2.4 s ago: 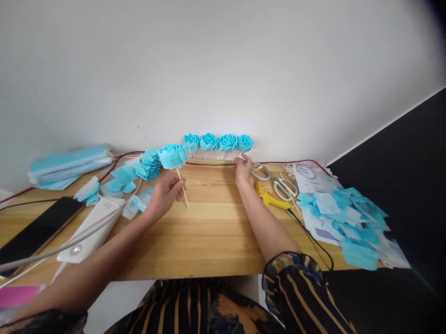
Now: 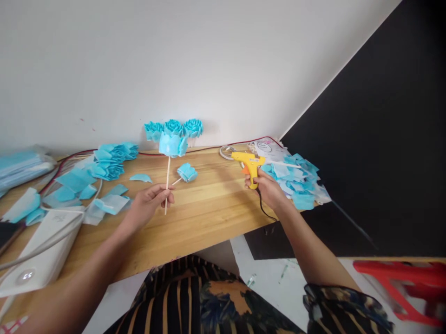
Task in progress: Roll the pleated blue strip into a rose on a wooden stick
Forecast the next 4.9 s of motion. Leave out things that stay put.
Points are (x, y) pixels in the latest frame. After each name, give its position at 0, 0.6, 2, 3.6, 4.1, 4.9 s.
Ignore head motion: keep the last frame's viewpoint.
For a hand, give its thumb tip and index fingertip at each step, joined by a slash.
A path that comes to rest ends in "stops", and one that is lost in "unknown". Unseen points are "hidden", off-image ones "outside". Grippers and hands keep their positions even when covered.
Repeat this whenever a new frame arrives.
blue rose on wooden stick: (173, 145) (174, 145) (184, 138) hidden (168, 153) (179, 152)
yellow hot glue gun: (250, 164) (248, 167) (251, 181) stops
right hand: (252, 180)/(249, 176) (247, 185)/(245, 176) (258, 174)/(250, 160) (181, 162)/(172, 160) (180, 206)/(205, 133) (186, 172)/(209, 133)

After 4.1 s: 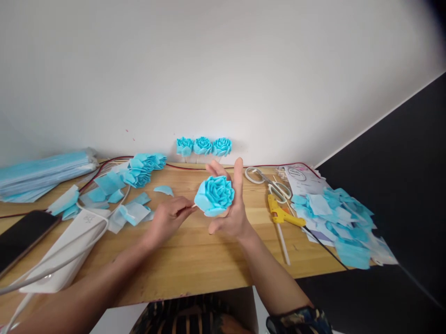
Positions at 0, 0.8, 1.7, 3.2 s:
blue rose on wooden stick: (215, 196) (218, 187) (203, 179) (192, 193)
left hand: (197, 205)/(195, 213) (194, 202)/(192, 205) (197, 181)/(197, 183) unknown
right hand: (203, 240)/(238, 157) (215, 200)/(240, 155) (192, 205)/(221, 146) (179, 216)/(205, 158)

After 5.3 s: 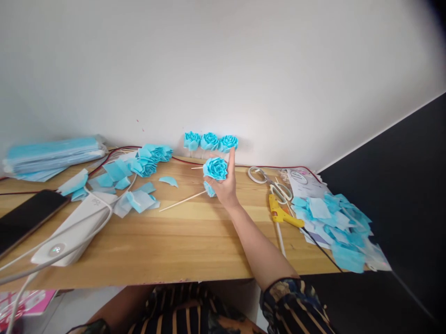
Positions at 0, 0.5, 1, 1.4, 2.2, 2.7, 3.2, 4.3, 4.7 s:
blue rose on wooden stick: (216, 169) (209, 172) (212, 170) (213, 170) (211, 172) (211, 173) (207, 178) (204, 172) (205, 172)
right hand: (202, 178)/(231, 146) (195, 181)/(205, 158) (199, 179)/(220, 145) (199, 179)/(223, 144) (197, 186)/(225, 144) (195, 188)/(225, 145) (191, 184)/(218, 149) (196, 186)/(219, 147) (197, 186)/(216, 149)

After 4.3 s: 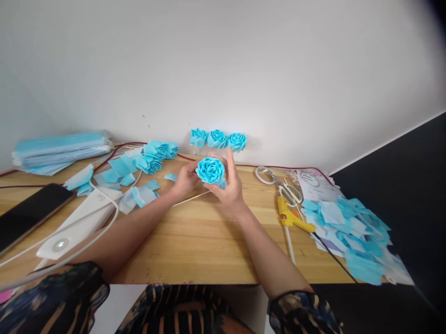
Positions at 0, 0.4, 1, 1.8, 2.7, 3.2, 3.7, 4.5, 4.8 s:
left hand: (210, 172)/(208, 173) (208, 170)/(208, 171) (204, 168)/(208, 169) (205, 168)/(206, 170) (202, 166)/(207, 168) (204, 167)/(203, 173) (204, 166)/(206, 168) (206, 171)/(206, 173) (210, 174)/(209, 177)
right hand: (202, 185)/(227, 145) (203, 185)/(225, 147) (219, 173)/(226, 147) (230, 170)/(230, 145) (221, 169)/(227, 146) (227, 164)/(228, 147) (229, 163)/(227, 148) (201, 194)/(234, 143) (199, 191)/(233, 144)

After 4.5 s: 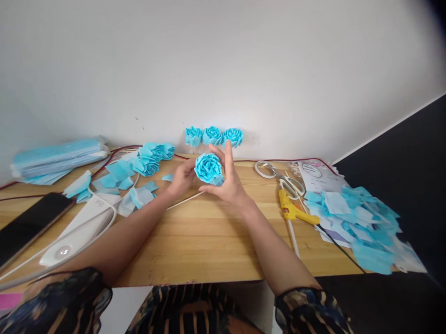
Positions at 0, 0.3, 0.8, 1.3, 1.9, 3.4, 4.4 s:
blue rose on wooden stick: (208, 168) (211, 174) (213, 173) (213, 166) (214, 170) (211, 134) (205, 169)
left hand: (203, 169)/(203, 172) (207, 172)/(207, 175) (207, 173)/(207, 170) (203, 168)/(205, 170) (206, 172)/(206, 173) (196, 160)/(198, 159) (202, 194)/(197, 197)
right hand: (198, 193)/(228, 138) (195, 191)/(226, 140) (198, 186)/(225, 138) (204, 192)/(236, 136) (199, 183)/(228, 137) (247, 152)/(247, 139) (237, 156)/(238, 162)

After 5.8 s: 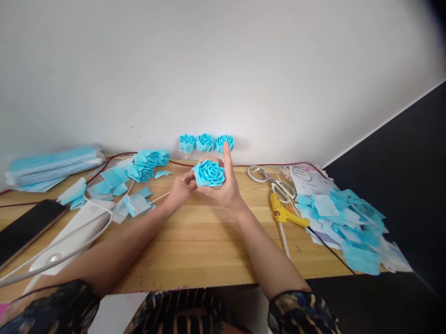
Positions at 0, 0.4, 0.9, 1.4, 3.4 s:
right hand: (195, 189)/(224, 138) (192, 186)/(220, 139) (196, 200)/(223, 142) (193, 195)/(224, 141) (198, 200)/(222, 141)

